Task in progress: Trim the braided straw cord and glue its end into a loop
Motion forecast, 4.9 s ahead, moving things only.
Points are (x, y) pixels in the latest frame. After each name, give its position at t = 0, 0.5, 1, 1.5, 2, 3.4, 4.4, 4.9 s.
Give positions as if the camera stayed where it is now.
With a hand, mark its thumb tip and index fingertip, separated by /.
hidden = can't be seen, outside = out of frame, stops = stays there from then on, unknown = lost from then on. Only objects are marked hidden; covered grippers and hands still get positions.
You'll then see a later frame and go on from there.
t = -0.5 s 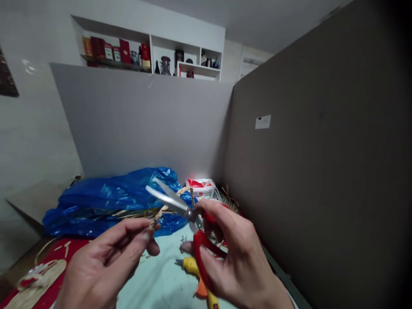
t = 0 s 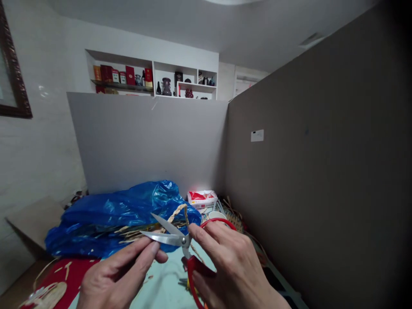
red-handled scissors: (188, 245) (193, 240) (195, 236) (192, 238) (179, 295) (187, 291) (184, 305) (184, 308)
braided straw cord: hidden hidden (174, 215) (177, 218) (162, 269) (168, 261) (163, 260) (164, 260)
right hand: (201, 259)/(188, 238) (205, 240)/(193, 238) (209, 238)/(199, 241) (201, 253)/(197, 246) (188, 302)/(178, 295) outside/(185, 288) outside outside

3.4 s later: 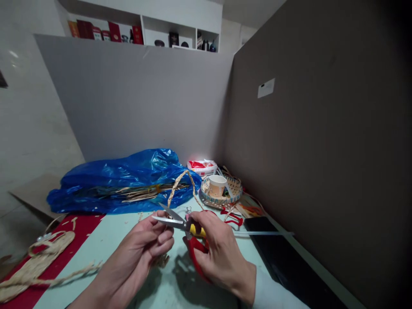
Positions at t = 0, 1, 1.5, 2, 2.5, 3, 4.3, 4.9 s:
red-handled scissors: (189, 228) (187, 239) (188, 240) (207, 221) (211, 218) (221, 206) (196, 222) (197, 222)
braided straw cord: (170, 199) (165, 202) (166, 202) (172, 210) (194, 224) (194, 227) (181, 200) (181, 203)
left hand: (178, 226)/(168, 221) (180, 228)/(170, 232) (179, 227)/(173, 230) (183, 228)/(179, 226) (199, 239)/(190, 249) (193, 236)/(190, 241) (176, 221)/(176, 228) (177, 223)/(175, 233)
right hand: (195, 242)/(187, 226) (199, 257)/(191, 249) (197, 260)/(194, 255) (194, 221)/(197, 224) (186, 231)/(200, 215) (204, 210)/(214, 206) (204, 235)/(194, 213) (207, 232)/(194, 213)

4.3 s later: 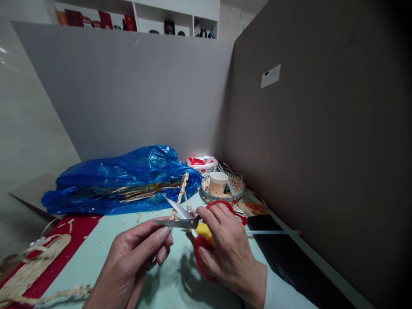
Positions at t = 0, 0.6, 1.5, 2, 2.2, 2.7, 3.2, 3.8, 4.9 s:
red-handled scissors: (196, 224) (196, 224) (209, 219) (216, 213) (216, 211) (196, 229) (196, 230) (215, 210) (223, 203)
braided straw cord: (178, 203) (179, 205) (178, 218) (193, 235) (186, 227) (165, 203) (170, 204) (182, 222) (192, 231)
left hand: (173, 227)/(173, 233) (174, 229)/(173, 238) (179, 228)/(182, 230) (191, 246)/(194, 257) (181, 235)/(183, 248) (162, 221)/(162, 216) (162, 226)/(163, 217) (169, 238)/(175, 227) (183, 237)/(186, 246)
right hand: (205, 238)/(193, 215) (207, 235)/(193, 215) (186, 226)/(196, 219) (193, 222)/(203, 212) (195, 216)/(204, 209) (200, 236)/(194, 219) (207, 235)/(194, 218) (194, 217)/(202, 211) (205, 206)/(210, 208)

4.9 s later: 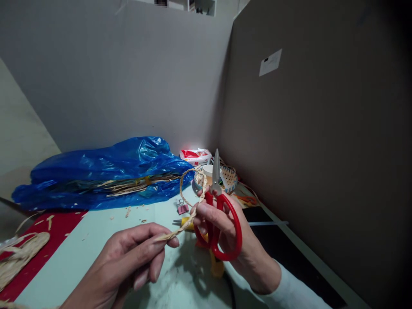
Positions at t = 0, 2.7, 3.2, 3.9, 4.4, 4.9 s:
red-handled scissors: (216, 197) hidden hidden (191, 224) (199, 214) (200, 212)
braided straw cord: (183, 227) (149, 200) (158, 201) (157, 206) (166, 217) (184, 222)
left hand: (172, 235)/(176, 243) (144, 207)/(137, 211) (151, 211)/(146, 222) (148, 214)/(146, 212) (165, 225)/(166, 235) (180, 236)/(179, 260)

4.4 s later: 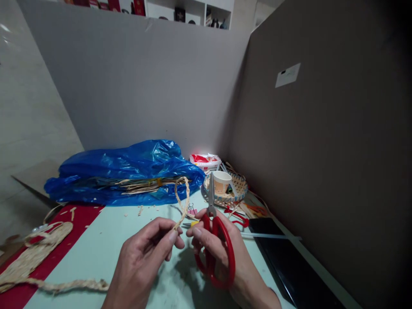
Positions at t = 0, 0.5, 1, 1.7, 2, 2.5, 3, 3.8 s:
red-handled scissors: (212, 220) (214, 218) (199, 225) (201, 224) (200, 224) (199, 223) (221, 209) (230, 203)
braided straw cord: (182, 220) (198, 226) (184, 202) (179, 200) (178, 200) (177, 211) (195, 233) (197, 225)
left hand: (182, 228)/(181, 237) (195, 240)/(193, 263) (177, 227)/(179, 223) (173, 224)/(174, 231) (174, 228)/(172, 220) (175, 226)/(175, 215) (196, 244)/(196, 234) (192, 239)/(196, 229)
right hand: (192, 224)/(198, 219) (192, 235)/(202, 222) (205, 238)/(198, 221) (210, 230)/(200, 211) (210, 225)/(200, 213) (203, 229)/(196, 223) (201, 218)/(210, 209) (213, 210)/(217, 204)

